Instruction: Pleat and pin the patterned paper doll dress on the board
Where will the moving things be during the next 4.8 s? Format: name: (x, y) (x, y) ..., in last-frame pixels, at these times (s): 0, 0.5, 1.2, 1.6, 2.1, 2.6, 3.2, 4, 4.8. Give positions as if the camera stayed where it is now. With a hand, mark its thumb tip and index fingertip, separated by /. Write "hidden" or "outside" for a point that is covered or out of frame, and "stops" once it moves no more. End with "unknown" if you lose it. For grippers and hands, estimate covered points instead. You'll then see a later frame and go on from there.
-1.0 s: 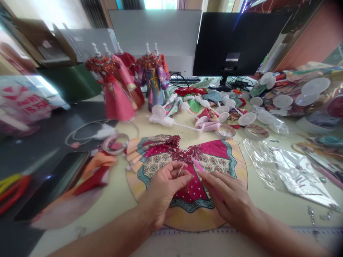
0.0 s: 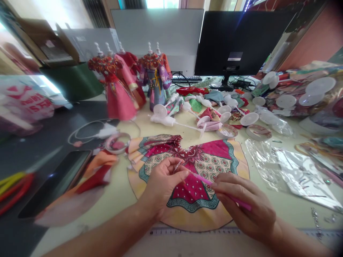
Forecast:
pink pen-shaped craft knife: (219, 189) (219, 189) (215, 188) (216, 189) (215, 190) (216, 190) (216, 189) (213, 180) (213, 182)
small strip of rhinestones: (177, 166) (177, 166) (186, 172) hidden hidden hidden hidden (201, 185) (202, 187)
left hand: (190, 170)/(182, 163) (190, 170)/(183, 163) (186, 175)/(193, 174) (186, 176)/(194, 176) (186, 177)/(194, 178) (187, 178)/(193, 180) (187, 177)/(192, 180) (204, 187)/(209, 182) (205, 190)/(210, 185)
right hand: (221, 192)/(212, 189) (223, 192)/(213, 188) (213, 188)/(210, 190) (213, 190)/(209, 192) (211, 189)/(208, 191) (211, 190)/(207, 192) (212, 189)/(208, 189) (208, 186)/(201, 179) (209, 186)/(202, 185)

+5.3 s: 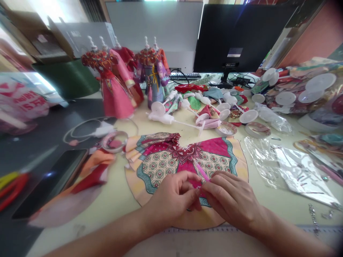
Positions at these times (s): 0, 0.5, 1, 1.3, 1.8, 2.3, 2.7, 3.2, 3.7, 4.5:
pink pen-shaped craft knife: (212, 184) (212, 187) (211, 188) (220, 173) (210, 182) (205, 186) (208, 183) (215, 186) (211, 191) (211, 190)
small strip of rhinestones: (200, 185) (201, 188) (194, 181) (190, 177) (184, 171) (183, 172) (182, 169) (175, 162) stops
left hand: (206, 190)/(204, 182) (202, 189)/(203, 194) (197, 195)/(194, 205) (198, 188)/(201, 188) (196, 177)/(191, 170) (195, 176)/(189, 168) (194, 175)/(187, 166) (186, 165)/(179, 157) stops
right hand: (211, 189)/(202, 190) (208, 187)/(202, 188) (207, 190)/(203, 194) (214, 172)/(213, 176) (207, 186)/(196, 178) (209, 189)/(194, 180) (208, 186)/(196, 176) (212, 189)/(202, 180) (211, 198)/(201, 190) (212, 196)/(201, 191)

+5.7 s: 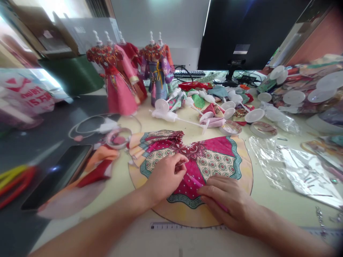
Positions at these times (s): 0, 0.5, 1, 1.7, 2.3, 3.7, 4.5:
pink pen-shaped craft knife: (207, 193) (207, 193) (207, 193) (217, 178) (216, 177) (215, 183) (219, 180)
small strip of rhinestones: (183, 163) (184, 164) (186, 164) (188, 164) (203, 180) (204, 185) (193, 172)
left hand: (183, 169)/(188, 165) (182, 170)/(189, 165) (184, 169)/(191, 165) (190, 166)/(195, 164) (207, 185)/(214, 177) (203, 186)/(207, 190) (200, 175)/(199, 171)
right hand: (206, 197)/(197, 197) (205, 197)/(197, 197) (205, 197)/(197, 196) (213, 181)/(204, 175) (213, 181)/(206, 178) (210, 186)/(207, 188) (214, 184)/(210, 183)

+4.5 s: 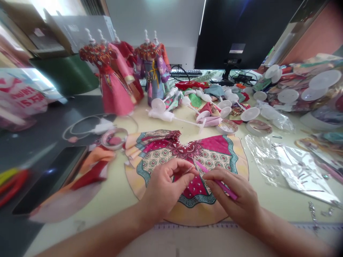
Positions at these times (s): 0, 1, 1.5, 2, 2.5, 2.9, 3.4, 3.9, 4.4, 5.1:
pink pen-shaped craft knife: (215, 179) (208, 185) (213, 180) (212, 190) (211, 189) (211, 189) (210, 188) (200, 190) (198, 190) (198, 192)
small strip of rhinestones: (189, 171) (186, 170) (179, 162) (176, 158) (177, 160) (177, 160) (175, 158) (175, 158) hidden hidden
left hand: (196, 174)/(195, 171) (195, 174)/(190, 169) (189, 166)/(183, 160) (185, 162)/(180, 156) (186, 163)/(182, 158) (187, 164)/(182, 160) (184, 162)/(180, 158) (178, 162)/(180, 158) (175, 166)/(181, 163) (176, 167)/(182, 164)
right hand: (209, 183)/(205, 182) (207, 187)/(196, 179) (212, 184)/(199, 171) (212, 194)/(203, 188) (210, 193)/(200, 188) (210, 193)/(200, 188) (210, 193)/(201, 187) (200, 193)/(190, 190) (198, 194)/(187, 191) (197, 193)/(186, 191)

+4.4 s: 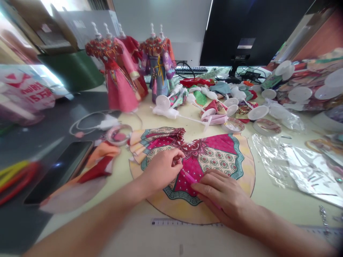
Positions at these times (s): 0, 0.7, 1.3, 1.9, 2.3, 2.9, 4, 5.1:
pink pen-shaped craft knife: (203, 188) (203, 190) (208, 188) (215, 170) (215, 171) (215, 171) (213, 171) (216, 166)
left hand: (180, 163)/(185, 161) (180, 165)/(186, 162) (183, 161)/(186, 160) (204, 179)/(209, 177) (208, 182)/(211, 177) (211, 189)/(209, 175) (207, 184)/(208, 187) (197, 173)/(198, 169)
right hand: (203, 192)/(191, 188) (202, 191)/(191, 189) (208, 191)/(197, 186) (213, 179)/(203, 172) (213, 179)/(206, 180) (213, 180)/(208, 182) (211, 184)/(208, 183) (215, 175)/(206, 173)

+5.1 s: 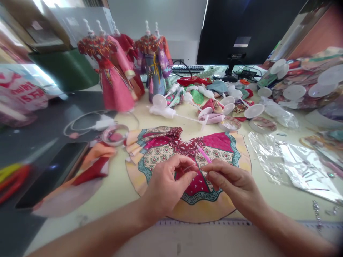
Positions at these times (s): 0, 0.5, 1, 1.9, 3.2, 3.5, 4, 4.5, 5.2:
pink pen-shaped craft knife: (212, 165) (205, 169) (204, 170) (216, 170) (219, 185) (219, 184) (224, 172) (220, 172) (218, 172)
small strip of rhinestones: (198, 170) hidden hidden (182, 155) (180, 154) (180, 154) (178, 151) (185, 156) (194, 163)
left hand: (193, 172)/(195, 168) (191, 177)/(205, 173) (197, 181)/(206, 176) (191, 163)/(184, 150) (188, 162)/(181, 149) (188, 162)/(181, 149) (185, 158)/(179, 148) (184, 162)/(189, 150) (187, 169)/(202, 154)
right hand: (211, 173)/(203, 172) (209, 179)/(199, 175) (209, 183)/(196, 173) (215, 178)/(204, 164) (222, 188)/(210, 183) (222, 188)/(211, 182) (222, 175)/(216, 172) (215, 171)/(215, 175) (214, 172)/(213, 176)

